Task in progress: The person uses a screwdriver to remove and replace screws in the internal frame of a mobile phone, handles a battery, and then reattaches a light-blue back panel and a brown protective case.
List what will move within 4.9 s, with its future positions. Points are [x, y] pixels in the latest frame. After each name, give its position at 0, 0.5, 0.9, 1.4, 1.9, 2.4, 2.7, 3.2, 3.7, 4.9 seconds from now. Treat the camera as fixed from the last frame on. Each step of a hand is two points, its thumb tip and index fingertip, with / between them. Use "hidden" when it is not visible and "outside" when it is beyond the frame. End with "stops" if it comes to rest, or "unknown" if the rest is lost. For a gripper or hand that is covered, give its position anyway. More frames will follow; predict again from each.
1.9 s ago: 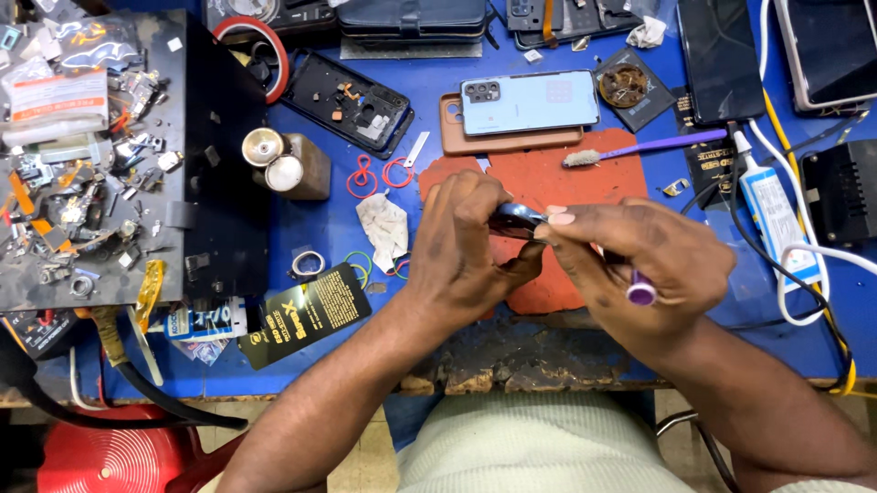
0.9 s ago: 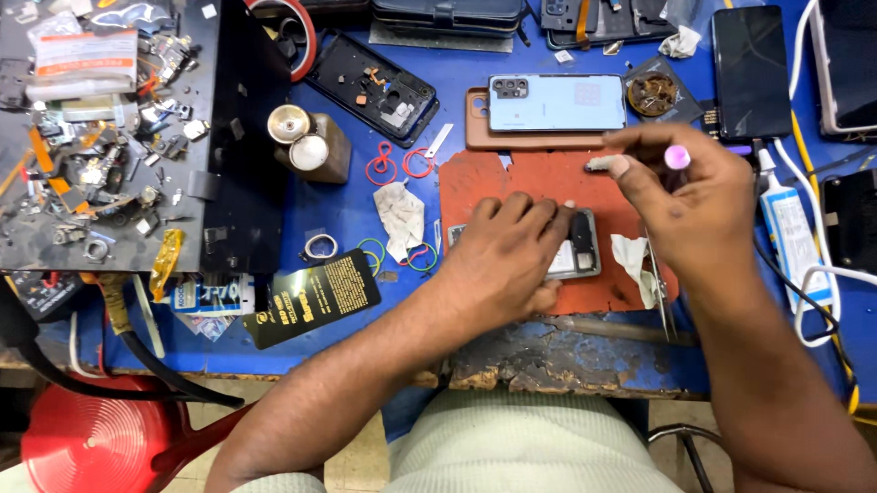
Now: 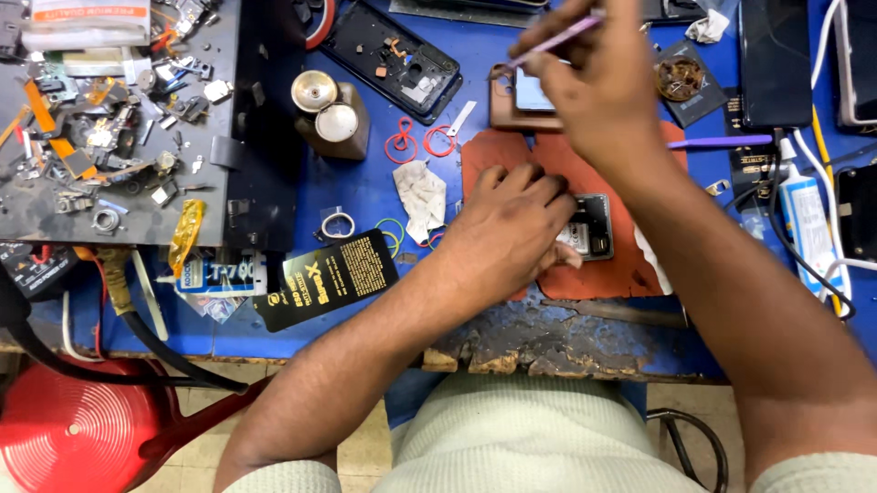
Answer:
purple precision screwdriver: [551, 42] [591, 70] [506, 51] [633, 120] [668, 225] [667, 238] [670, 240] [663, 243] [643, 255] [636, 249]
left hand: [576, 261]/[563, 214] [570, 253]/[562, 244] [550, 234]/[546, 234] [540, 174]/[524, 148] [590, 231]/[580, 218] [588, 239]/[582, 224] [590, 239]/[583, 222] [585, 241]/[579, 224] [557, 272]/[566, 192] [554, 277]/[561, 203]
right hand: [539, 64]/[564, 21] [581, 85]/[618, 57] [507, 57]/[518, 30] [622, 130]/[680, 97] [664, 229]/[717, 230] [663, 238]/[720, 235] [666, 241]/[725, 236] [652, 244]/[706, 234] [633, 260]/[674, 241] [615, 257]/[640, 230]

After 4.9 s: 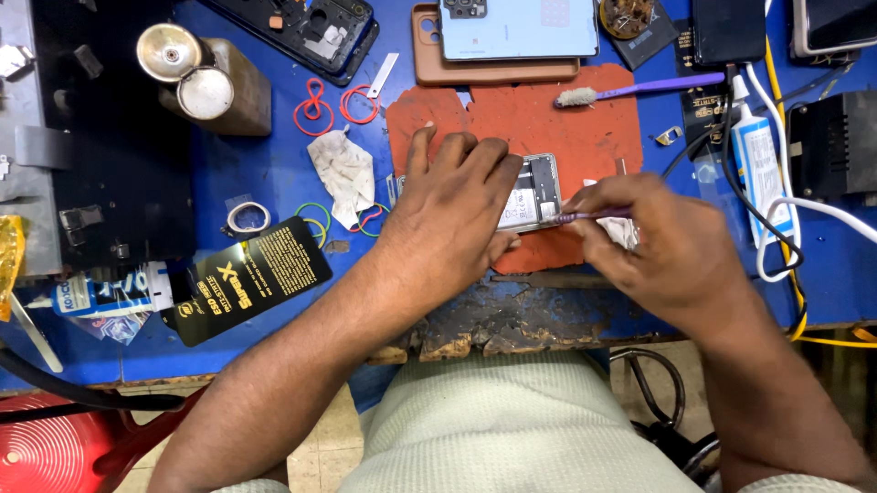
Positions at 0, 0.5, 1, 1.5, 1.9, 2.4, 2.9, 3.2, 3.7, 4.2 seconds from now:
purple precision screwdriver: [596, 215] [643, 204] [646, 212] [631, 231] [640, 196] [597, 162] [577, 162] [582, 160] [581, 148] [575, 145]
left hand: [509, 248]/[511, 163] [541, 231]/[543, 208] [542, 231]/[540, 211] [536, 234]/[535, 210] [540, 255]/[536, 156] [511, 250]/[505, 164] [509, 254]/[499, 166] [510, 253]/[504, 164] [509, 254]/[503, 172] [507, 253]/[524, 172]
right hand: [574, 225]/[600, 194] [631, 203]/[693, 180] [634, 211]/[701, 196] [612, 228]/[672, 213] [620, 193]/[680, 168] [577, 170]/[617, 136] [566, 172]/[578, 139] [557, 169]/[574, 132] [548, 161]/[569, 119] [554, 167]/[571, 123]

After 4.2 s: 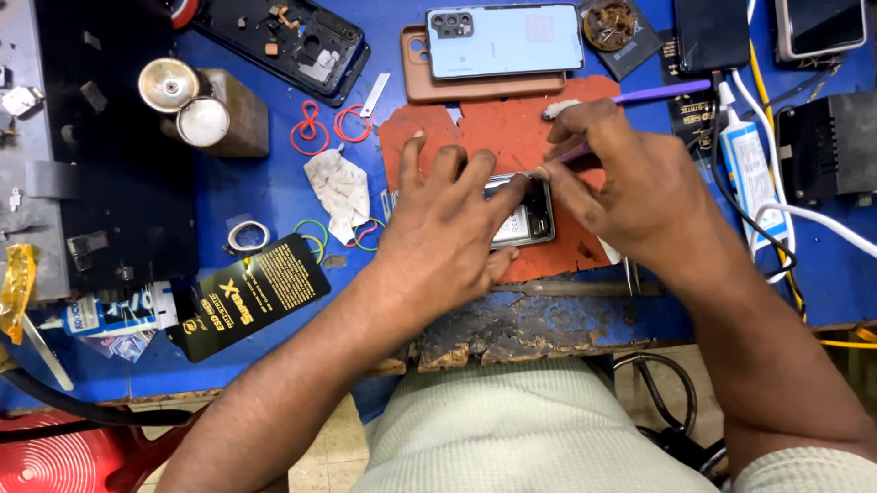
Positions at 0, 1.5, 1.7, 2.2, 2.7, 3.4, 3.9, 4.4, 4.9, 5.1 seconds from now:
opened smartphone with exposed internals: [480, 214] [484, 209] [482, 210] [499, 227] [488, 107] [433, 69] [413, 71] [423, 62] [430, 66] [434, 66]
purple precision screwdriver: [569, 153] [564, 203] [579, 152] [621, 115] stops
black charging cable: [733, 205] [733, 205] [733, 205] [733, 205] [733, 205] [663, 201] [671, 192] [666, 233] stops
left hand: [506, 261]/[520, 181] [490, 261]/[490, 173] [488, 258]/[486, 173] [478, 238]/[494, 156] [497, 149]/[507, 121] [457, 120]/[449, 82] [444, 114]/[436, 65] [447, 105]/[438, 50] [467, 124]/[456, 88] [470, 128]/[458, 88]
right hand: [549, 175]/[564, 133] [576, 205]/[554, 177] [583, 162]/[577, 138] [584, 219]/[567, 192] [597, 171]/[583, 171] [727, 65]/[752, 59] [708, 67]/[725, 55] [522, 179]/[518, 157] [527, 173]/[582, 160] [527, 179]/[585, 154]

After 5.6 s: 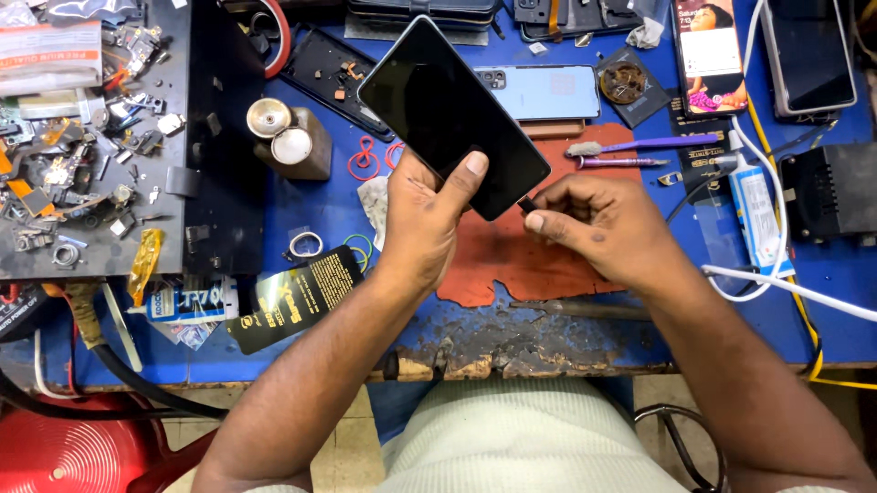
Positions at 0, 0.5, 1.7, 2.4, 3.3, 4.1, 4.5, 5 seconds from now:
opened smartphone with exposed internals: [454, 118] [454, 120] [510, 141] [510, 195] [488, 191] [492, 220] [529, 163] [537, 154]
black charging cable: [671, 219] [657, 230] [669, 228] [673, 238] [675, 212] [662, 241] [668, 215] [672, 213]
left hand: [478, 159]/[469, 125] [489, 166]/[485, 143] [532, 229]/[547, 198] [556, 100]/outside [628, 297]/[685, 266] [440, 89]/[475, 9] [399, 98]/[427, 46] [408, 131]/[448, 101]
right hand: [536, 220]/[536, 212] [532, 221]/[532, 220] [592, 159]/[511, 163] [563, 182]/[484, 198] [563, 194]/[498, 195] [551, 205]/[481, 243] [603, 154]/[512, 169] [603, 158]/[520, 156]

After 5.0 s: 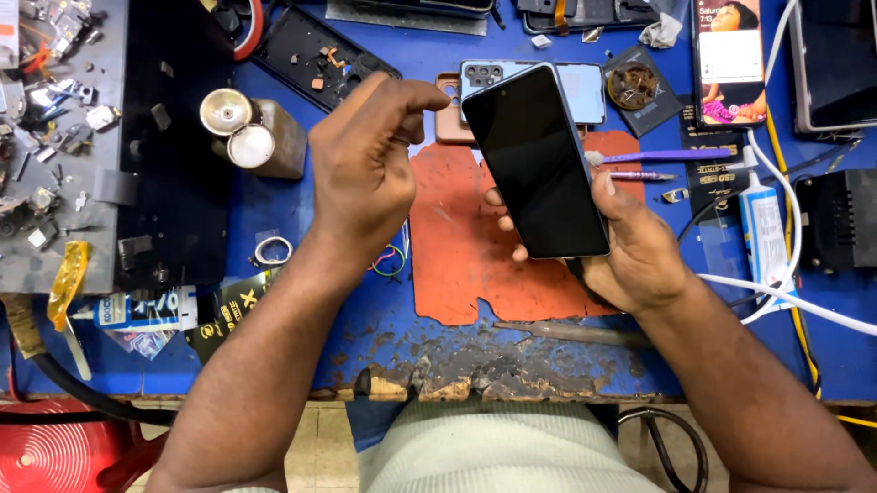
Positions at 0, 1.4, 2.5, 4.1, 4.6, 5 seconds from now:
opened smartphone with exposed internals: [536, 162] [541, 157] [539, 190] [537, 193] [494, 248] [492, 262]
light-blue phone back panel: [562, 86] [562, 86] [562, 86] [562, 86] [562, 86] [508, 88]
black charging cable: [682, 236] [702, 235] [685, 238] [686, 226] [666, 254] [666, 254]
left hand: [391, 128]/[436, 98] [463, 117]/[475, 83] [488, 149]/[485, 124] [460, 137]/[465, 121] [385, 80]/[400, 61] [389, 81]/[396, 61]
right hand: [609, 174]/[517, 159] [600, 176]/[517, 151] [592, 185]/[513, 181] [587, 202]/[517, 197] [510, 296]/[482, 208] [533, 110]/[518, 57]

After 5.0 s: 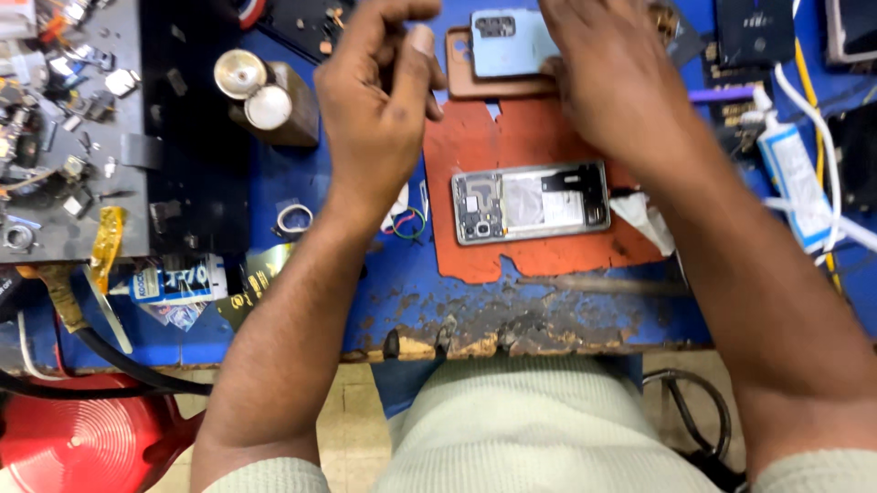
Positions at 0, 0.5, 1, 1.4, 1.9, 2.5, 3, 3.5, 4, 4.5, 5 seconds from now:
purple precision screwdriver: [643, 126] [643, 126] [643, 126] [643, 126] [643, 126] [643, 126] [643, 126] [643, 126] [643, 126] [643, 126] [633, 96]
light-blue phone back panel: [534, 42] [620, 60] [535, 191] [534, 201] [522, 200] [523, 203] [523, 199] [525, 196] [529, 148] [418, 145] [435, 151]
left hand: [422, 31]/[429, 11] [412, 27]/[414, 4] [420, 39]/[427, 56] [443, 48]/[442, 34] [456, 225]/[463, 161] [467, 244]/[450, 156] [469, 245]/[460, 168] [476, 250]/[469, 162] [478, 240]/[465, 143] [407, 225]/[371, 147] [409, 199]/[392, 134]
right hand: [558, 65]/[545, 9] [629, 57]/[618, 42] [539, 246]/[498, 215] [538, 247]/[490, 229] [540, 246]/[488, 229] [560, 246]/[539, 218] [560, 247]/[545, 208] [579, 250]/[571, 159] [616, 180]/[610, 165] [687, 131]/[688, 119] [650, 121]/[656, 69]

